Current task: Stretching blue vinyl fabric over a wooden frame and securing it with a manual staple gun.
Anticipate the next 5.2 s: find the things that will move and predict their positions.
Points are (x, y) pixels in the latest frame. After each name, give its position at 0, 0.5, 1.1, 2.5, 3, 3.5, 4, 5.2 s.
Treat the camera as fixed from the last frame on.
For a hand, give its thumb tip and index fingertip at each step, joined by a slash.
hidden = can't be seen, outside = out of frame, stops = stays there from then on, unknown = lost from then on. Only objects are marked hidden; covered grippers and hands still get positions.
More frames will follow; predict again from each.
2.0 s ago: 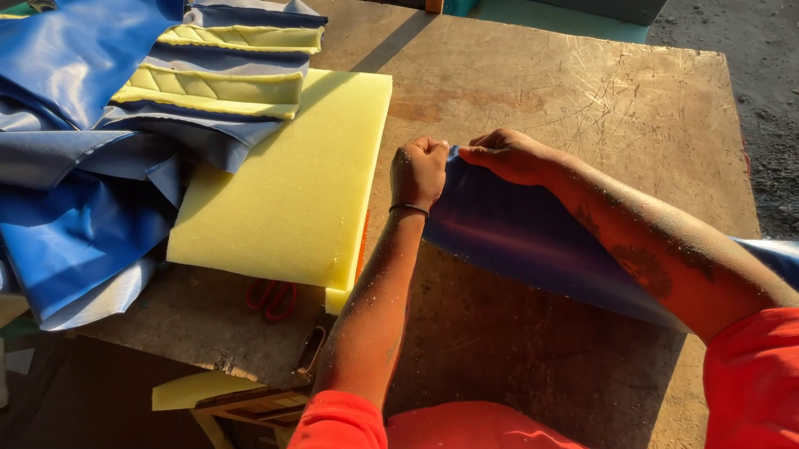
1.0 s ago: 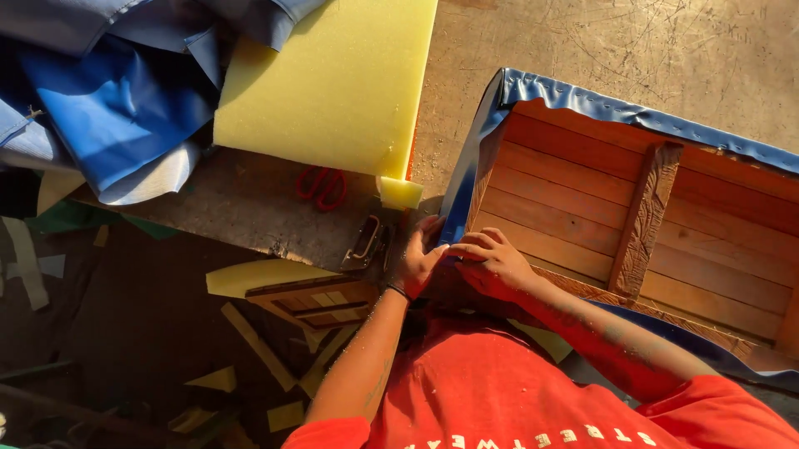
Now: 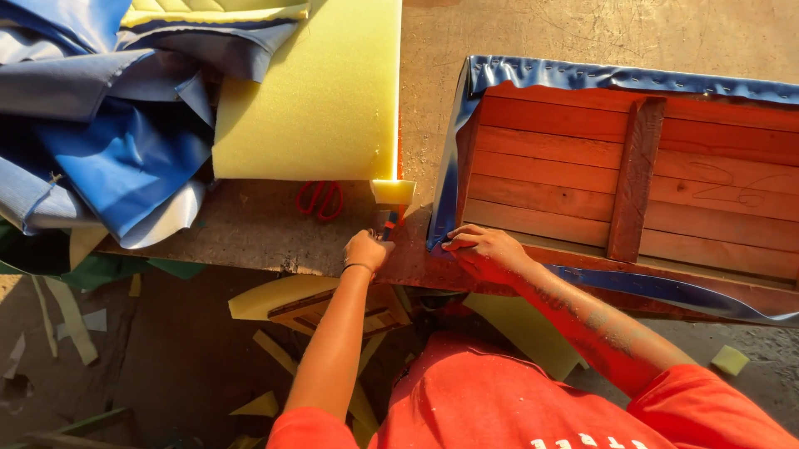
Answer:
wooden frame covered in blue vinyl: (634, 185) (641, 183) (647, 188) (635, 185) (639, 190) (639, 190) (641, 190) (651, 181)
metal staple gun: (385, 229) (418, 271) (418, 268) (437, 264) (456, 270) (463, 274) (467, 276) (706, 191)
left hand: (387, 251)/(379, 248) (418, 294)/(407, 288) (415, 297)/(413, 286) (437, 298)/(437, 291) (464, 283)/(454, 285) (471, 279)/(457, 285) (479, 286)/(464, 290) (671, 214)/(697, 187)
right hand: (460, 249)/(444, 250) (462, 240)/(449, 241) (466, 236)/(449, 240) (469, 228)/(461, 213) (496, 204)/(500, 190) (494, 204)/(496, 191) (496, 206)/(500, 191) (789, 318)/outside

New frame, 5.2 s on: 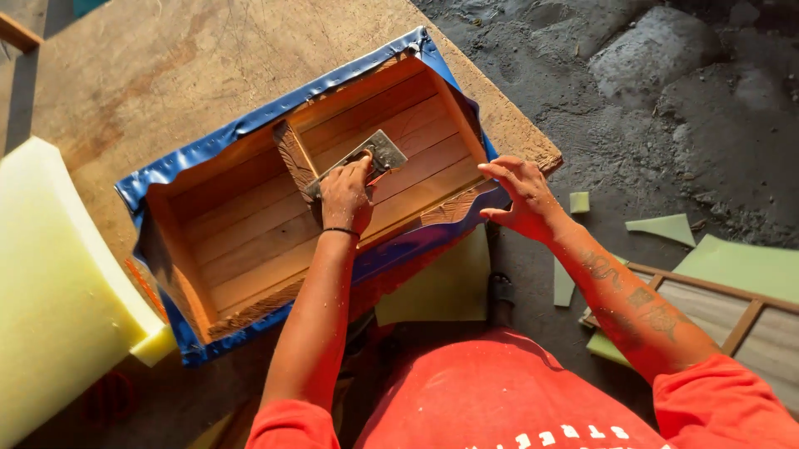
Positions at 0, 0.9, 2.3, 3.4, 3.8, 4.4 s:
wooden frame covered in blue vinyl: (312, 193) (307, 175) (307, 178) (345, 184) (348, 186) (343, 192)
metal staple gun: (360, 167) (357, 123) (357, 123) (452, 228) (446, 261) (451, 264)
left hand: (373, 189)/(367, 160) (412, 164)/(413, 167) (425, 168)/(423, 174) (439, 290)/(436, 289) (441, 303)/(432, 307) (443, 298)/(441, 303)
right hand: (482, 210)/(479, 168) (474, 140)/(465, 135) (434, 168)/(465, 161) (459, 237)/(473, 234) (465, 233)/(477, 234) (460, 234)/(469, 236)

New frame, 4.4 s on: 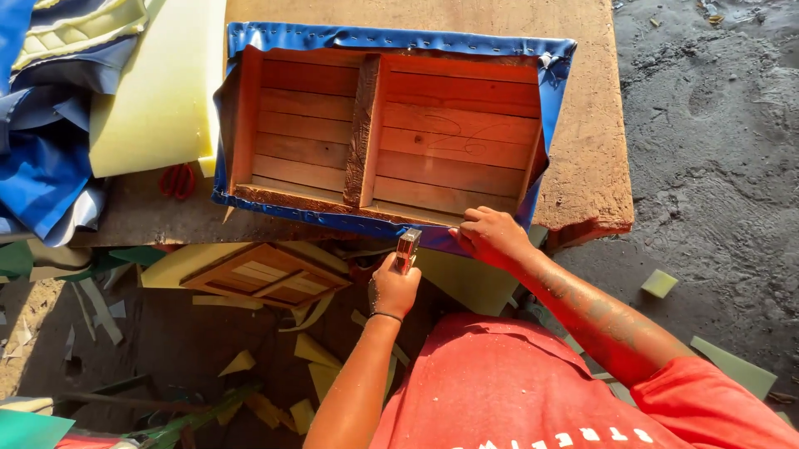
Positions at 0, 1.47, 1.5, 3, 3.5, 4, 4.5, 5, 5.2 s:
wooden frame covered in blue vinyl: (381, 135) (396, 131) (395, 130) (370, 134) (365, 138) (368, 135) (387, 130) (398, 136) (399, 135)
metal staple gun: (406, 251) (446, 259) (452, 260) (405, 309) (387, 302) (463, 279) (496, 272) (496, 280) (503, 265)
left hand: (410, 273)/(407, 275) (447, 287)/(443, 282) (451, 290)/(446, 283) (418, 322)/(411, 332) (397, 319)/(393, 324) (470, 297)/(455, 290) (501, 289)/(490, 288) (495, 307)/(492, 296) (508, 289)/(495, 284)
right hand: (457, 234)/(467, 240) (454, 223)/(464, 228) (455, 223)/(464, 227) (519, 251)/(523, 247) (526, 236)/(533, 242) (518, 232)/(532, 225) (511, 232)/(520, 228) (510, 220)/(518, 222) (508, 221)/(516, 222)

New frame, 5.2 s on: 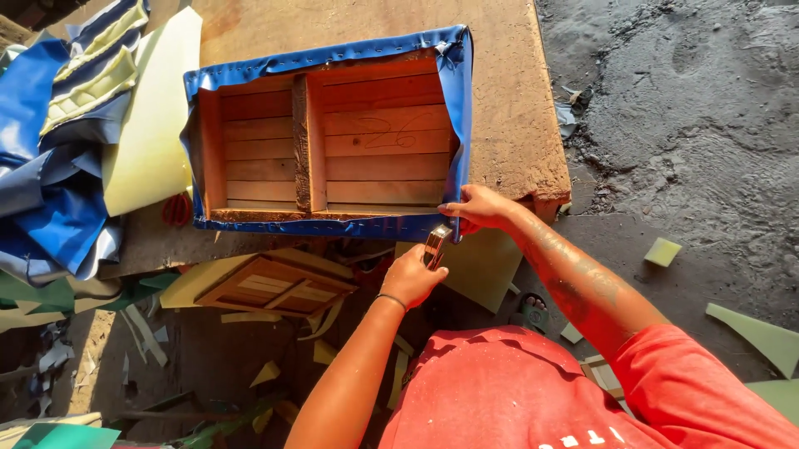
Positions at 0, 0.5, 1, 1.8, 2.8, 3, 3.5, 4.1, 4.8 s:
wooden frame covered in blue vinyl: (325, 141) (324, 138) (325, 141) (318, 145) (287, 100) (295, 105) (298, 105) (314, 104) (317, 101)
metal staple gun: (434, 247) (425, 246) (422, 253) (260, 230) (243, 188) (241, 202) stops
small yellow foam block: hidden hidden hidden (180, 190) (265, 212) (381, 280) stops
left hand: (442, 269)/(433, 266) (433, 276)/(432, 269) (428, 274)/(423, 274) (229, 215)/(258, 230) (233, 185)/(232, 179) (259, 231)/(255, 204) (270, 225)/(269, 224) (281, 207)/(284, 210) (250, 217)/(249, 216)
right hand: (442, 205)/(457, 205) (445, 199)/(454, 201) (447, 202)/(456, 202) (470, 158)/(490, 115) (293, 262)/(303, 244) (282, 247)/(278, 220) (273, 237)/(276, 233) (261, 217)/(282, 225) (271, 215)/(282, 231)

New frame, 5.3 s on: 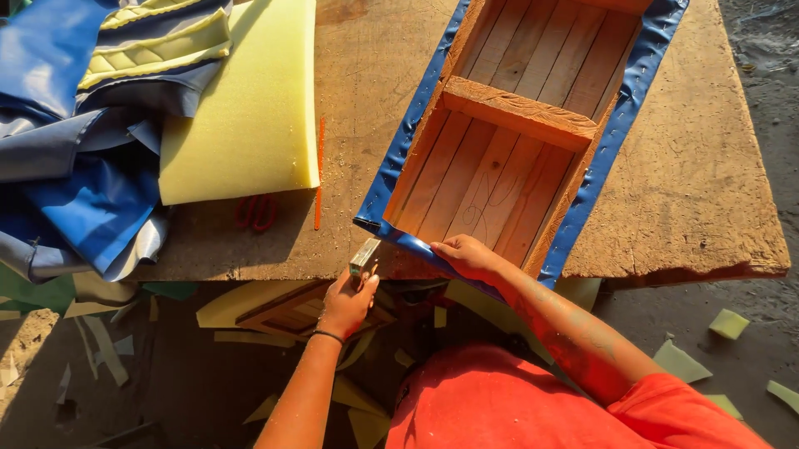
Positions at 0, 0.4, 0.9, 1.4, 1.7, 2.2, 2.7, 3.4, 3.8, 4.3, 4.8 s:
wooden frame covered in blue vinyl: (516, 118) (514, 122) (515, 124) (517, 123) (514, 124) (515, 123) (504, 137) stops
metal staple gun: (363, 263) (376, 252) (359, 249) (389, 261) (391, 273) (410, 281) (411, 281) (371, 329) (238, 336) (186, 386) (204, 384)
left hand: (377, 282)/(371, 276) (379, 274)/(376, 273) (367, 267)/(361, 268) (393, 282)/(383, 283) (397, 298)/(390, 291) (414, 306)/(408, 304) (393, 277)/(417, 261) (363, 327)/(365, 301) (224, 330)/(249, 320) (178, 383)/(203, 377) (205, 383)/(227, 382)
right hand: (435, 247)/(440, 266) (431, 247)/(434, 265) (434, 246)/(435, 263) (432, 246)/(433, 263) (431, 247)/(431, 261) (429, 247)/(430, 260) (442, 280)/(442, 266) (427, 333)/(428, 304) (317, 340)/(321, 323) (215, 217)/(225, 203) (207, 204)/(185, 189)

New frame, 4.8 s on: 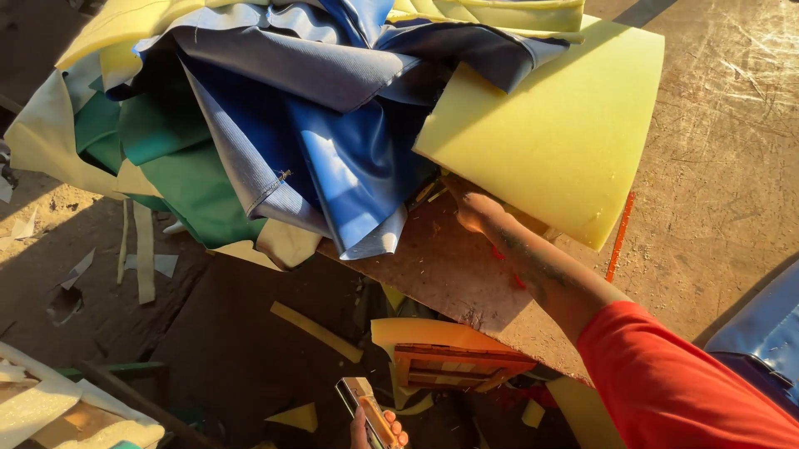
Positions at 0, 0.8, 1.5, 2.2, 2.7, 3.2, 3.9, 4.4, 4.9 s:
wooden frame covered in blue vinyl: (762, 349) (762, 349) (762, 349) (762, 349) (762, 349) (762, 349) (762, 349) outside outside
metal staple gun: (367, 412) (394, 391) (473, 388) outside outside outside outside outside outside
left hand: (357, 405)/(386, 418) (385, 372)/(400, 375) (475, 364)/(481, 366) outside outside outside outside outside outside
right hand: (470, 209)/(444, 177) (556, 313)/(554, 308) (561, 312)/(549, 324) outside outside outside outside outside outside

